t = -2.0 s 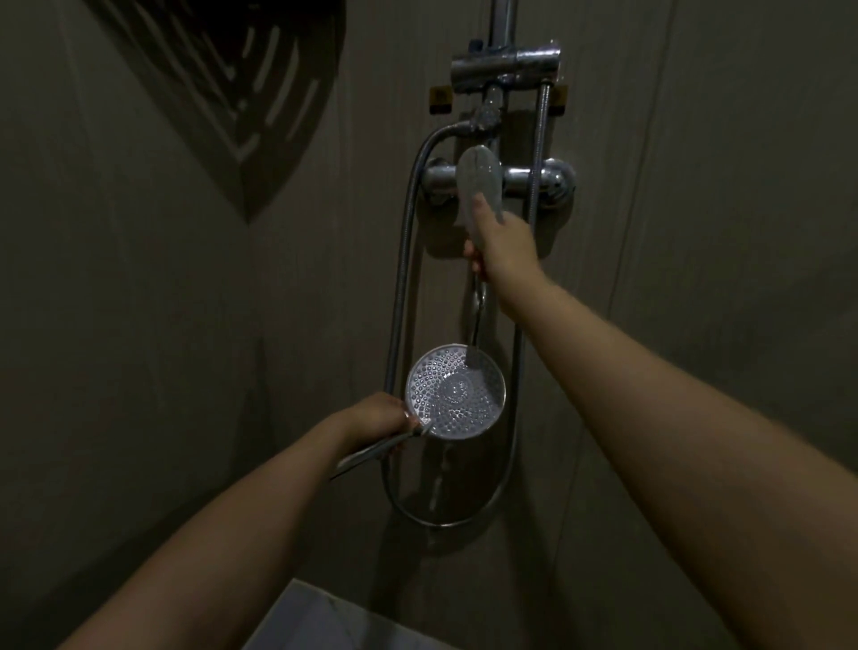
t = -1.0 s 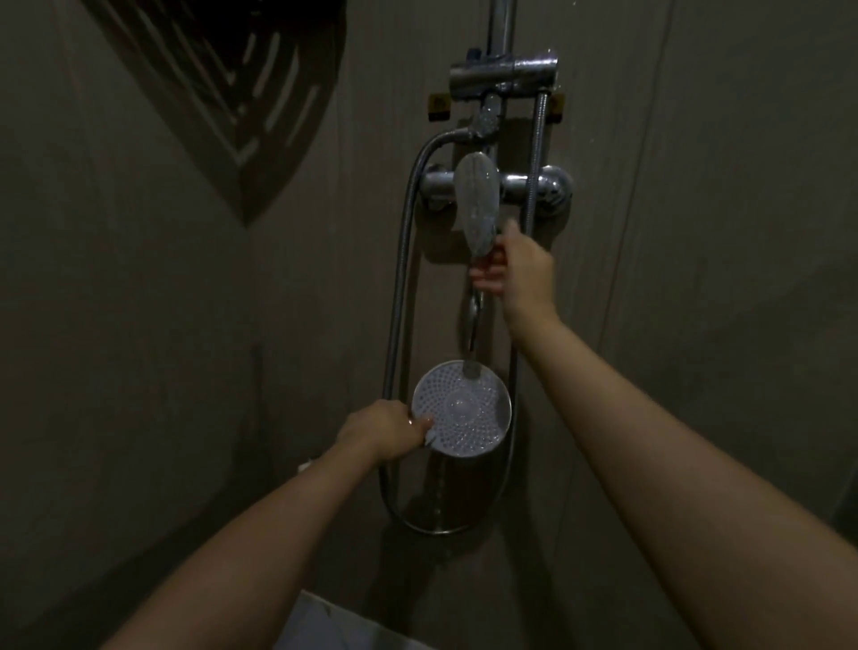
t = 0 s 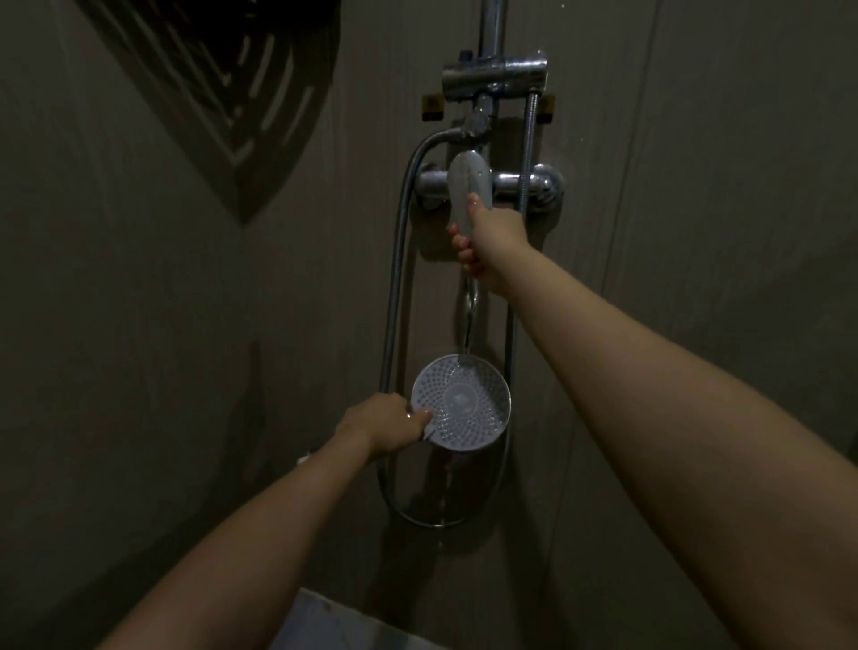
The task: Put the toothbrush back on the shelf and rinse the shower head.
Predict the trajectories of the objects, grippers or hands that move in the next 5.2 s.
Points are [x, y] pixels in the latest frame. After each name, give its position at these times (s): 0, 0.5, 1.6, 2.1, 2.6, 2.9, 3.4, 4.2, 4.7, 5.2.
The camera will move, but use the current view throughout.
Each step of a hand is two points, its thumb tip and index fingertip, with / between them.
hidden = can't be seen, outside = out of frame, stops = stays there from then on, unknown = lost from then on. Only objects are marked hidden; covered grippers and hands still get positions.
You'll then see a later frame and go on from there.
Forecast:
chrome handheld shower head: [453, 407] [438, 409] [447, 415] [437, 391] [443, 408] [449, 411] [447, 432] [413, 378] [416, 387] [423, 378]
left hand: [430, 408]/[407, 429] [428, 395]/[400, 424] [431, 404]/[401, 421] [458, 432]/[446, 405] [458, 429]/[448, 402] [451, 419]/[449, 409] [443, 432]/[442, 418] [428, 396]/[434, 393] [407, 377]/[407, 388] [392, 386]/[395, 394]
right hand: [470, 194]/[450, 227] [435, 387]/[460, 353] [488, 375]/[484, 382] [461, 371]/[457, 373] [442, 365]/[463, 343] [451, 362]/[465, 355] [434, 384]/[453, 368] [452, 466]/[450, 455] [477, 435]/[481, 405] [453, 372]/[458, 386]

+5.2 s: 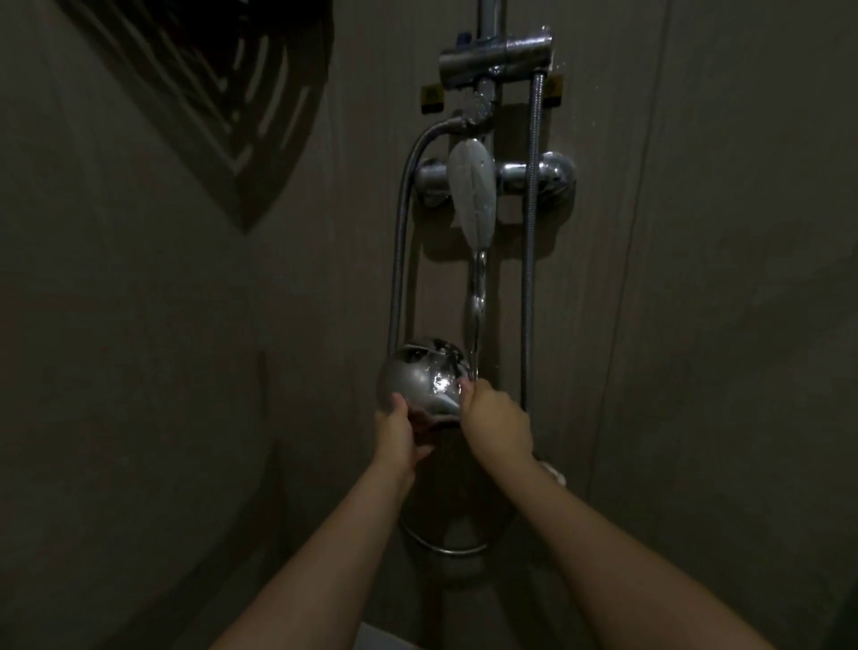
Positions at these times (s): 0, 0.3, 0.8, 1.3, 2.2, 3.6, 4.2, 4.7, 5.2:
chrome handheld shower head: [432, 386] [458, 384] [452, 405] [489, 413] [379, 422] [465, 438] [409, 421] [403, 423] [415, 420]
left hand: [398, 395]/[403, 403] [449, 380]/[437, 348] [418, 357]/[416, 376] [478, 386]/[467, 368] [305, 413]/[316, 427] [427, 388]/[423, 422] [377, 447]/[381, 410] [369, 404]/[382, 403] [341, 395]/[375, 427]
right hand: [462, 380]/[469, 393] [471, 396]/[472, 402] [475, 414]/[478, 404] [498, 407]/[500, 411] [483, 353]/[472, 365] [516, 379]/[507, 389] [454, 389]/[448, 390] [458, 396]/[455, 392] [536, 378]/[520, 401]

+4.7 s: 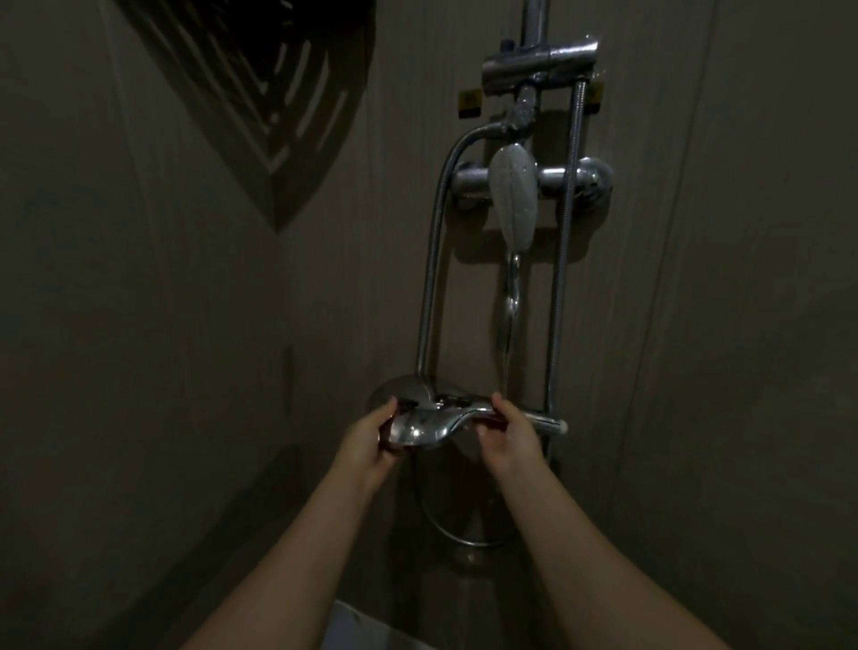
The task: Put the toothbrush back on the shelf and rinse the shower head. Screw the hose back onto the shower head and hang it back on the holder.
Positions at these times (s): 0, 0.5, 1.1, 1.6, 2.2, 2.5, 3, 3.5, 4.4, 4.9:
chrome handheld shower head: [432, 421] [444, 418] [434, 419] [446, 400] [427, 395] [365, 371] [353, 352] [351, 340] [310, 258] outside
left hand: [399, 401]/[412, 401] [372, 392]/[401, 424] [396, 414]/[406, 405] [414, 384]/[414, 373] [497, 420]/[501, 408] [430, 393]/[435, 376] [414, 383]/[419, 368] [391, 386]/[395, 375] [350, 309]/[361, 305] [303, 23]/[317, 52]
right hand: [486, 397]/[483, 393] [565, 381]/[551, 403] [503, 407]/[501, 405] [560, 414]/[550, 429] [548, 414]/[536, 431] [551, 325]/[539, 344] [507, 232]/[497, 258] [467, 355]/[469, 383] [370, 348]/[363, 334] [322, 110]/[327, 122]

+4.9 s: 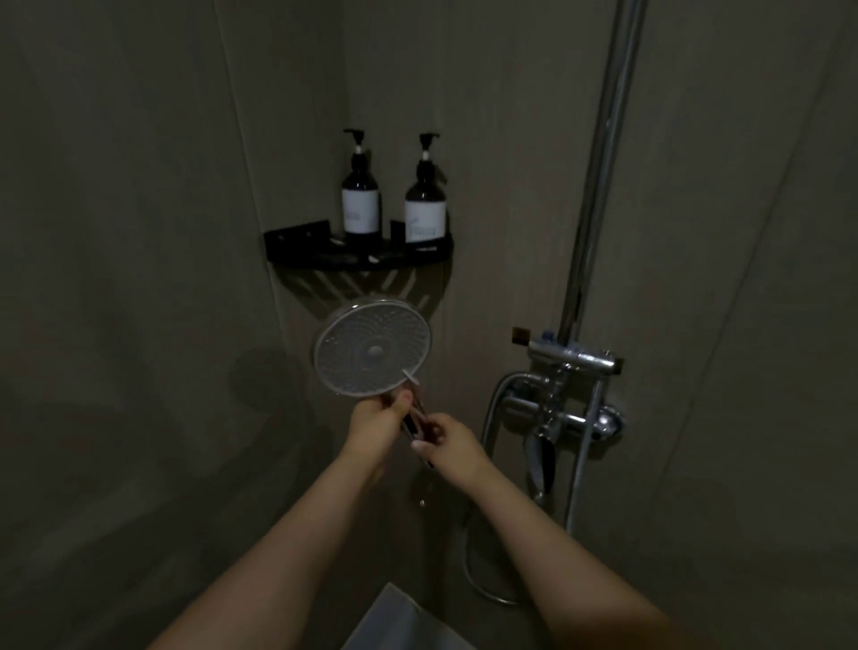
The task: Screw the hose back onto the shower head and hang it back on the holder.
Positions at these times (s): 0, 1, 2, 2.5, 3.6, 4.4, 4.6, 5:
chrome handheld shower head: [379, 357] [497, 256] [439, 203] [327, 189] [261, 199] [256, 201] [260, 205] [263, 205]
flexible metal shower hose: [503, 600] [539, 592] [590, 480] [531, 481] [505, 468] [493, 475] [503, 473] [502, 467]
left hand: [406, 398]/[412, 394] [526, 303]/[534, 294] [489, 244]/[503, 236] [415, 220]/[420, 204] [358, 230]/[367, 221] [352, 231]/[356, 222] [354, 233]/[361, 224] [357, 229]/[364, 217]
right hand: [414, 444]/[416, 428] [589, 410]/[578, 394] [635, 253]/[630, 256] [520, 339]/[528, 317] [478, 324]/[467, 323] [476, 328]/[478, 320] [475, 336]/[476, 307] [478, 328]/[484, 306]

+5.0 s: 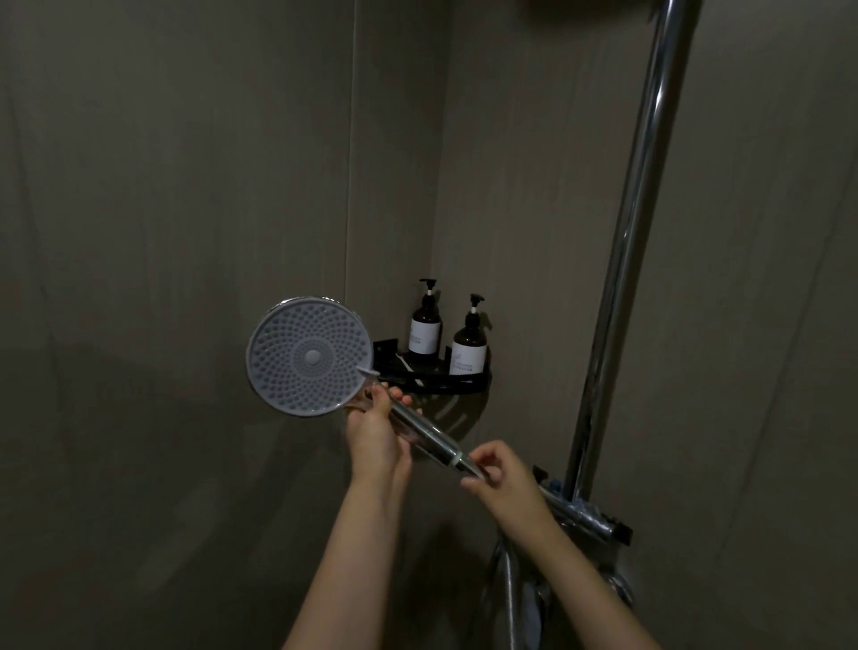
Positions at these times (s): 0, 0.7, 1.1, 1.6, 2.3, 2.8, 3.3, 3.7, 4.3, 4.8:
chrome handheld shower head: [324, 366] [324, 366] [322, 369] [321, 369] [326, 368] [327, 368] [326, 367] [327, 374] [331, 372] [321, 384]
flexible metal shower hose: [513, 610] [503, 614] [515, 622] [494, 625] [510, 627] [499, 627] [507, 625] [512, 627] [508, 631] [512, 640]
right hand: [458, 476]/[462, 461] [454, 478]/[461, 461] [459, 471]/[456, 471] [456, 479]/[461, 468] [456, 478]/[452, 479] [455, 483]/[459, 475] [456, 480]/[459, 467] [457, 473]/[461, 469] [432, 502]/[441, 490] [432, 479]/[448, 464]

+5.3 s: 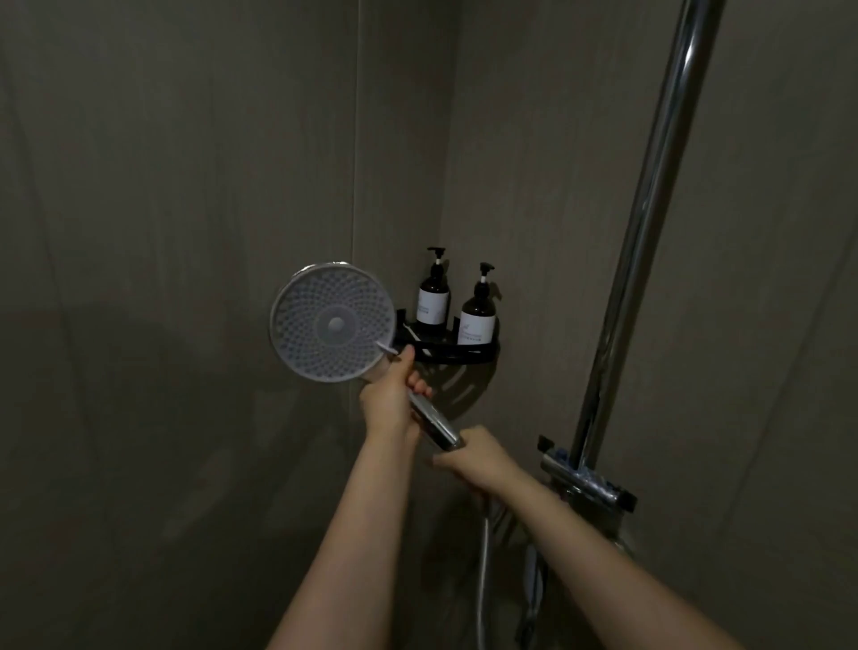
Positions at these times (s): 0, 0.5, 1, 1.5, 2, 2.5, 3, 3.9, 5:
chrome handheld shower head: [345, 332] [328, 341] [393, 384] [427, 417] [444, 425] [463, 431] [451, 434] [467, 458] [473, 450]
flexible metal shower hose: [483, 603] outside outside outside [491, 648] outside outside outside outside
left hand: [414, 351]/[408, 365] [416, 354]/[398, 386] [456, 413]/[444, 429] [479, 454]/[466, 462] [491, 461]/[477, 469] [511, 469]/[495, 477] [497, 472]/[480, 480] [474, 519]/[477, 494] [463, 511]/[462, 484]
right hand: [429, 462]/[439, 466] [421, 470]/[425, 465] [455, 515]/[455, 514] [551, 511]/[554, 532] [554, 502]/[556, 523] [551, 507]/[544, 520] [549, 522]/[543, 516] [546, 593]/[537, 596] [533, 592]/[526, 606]

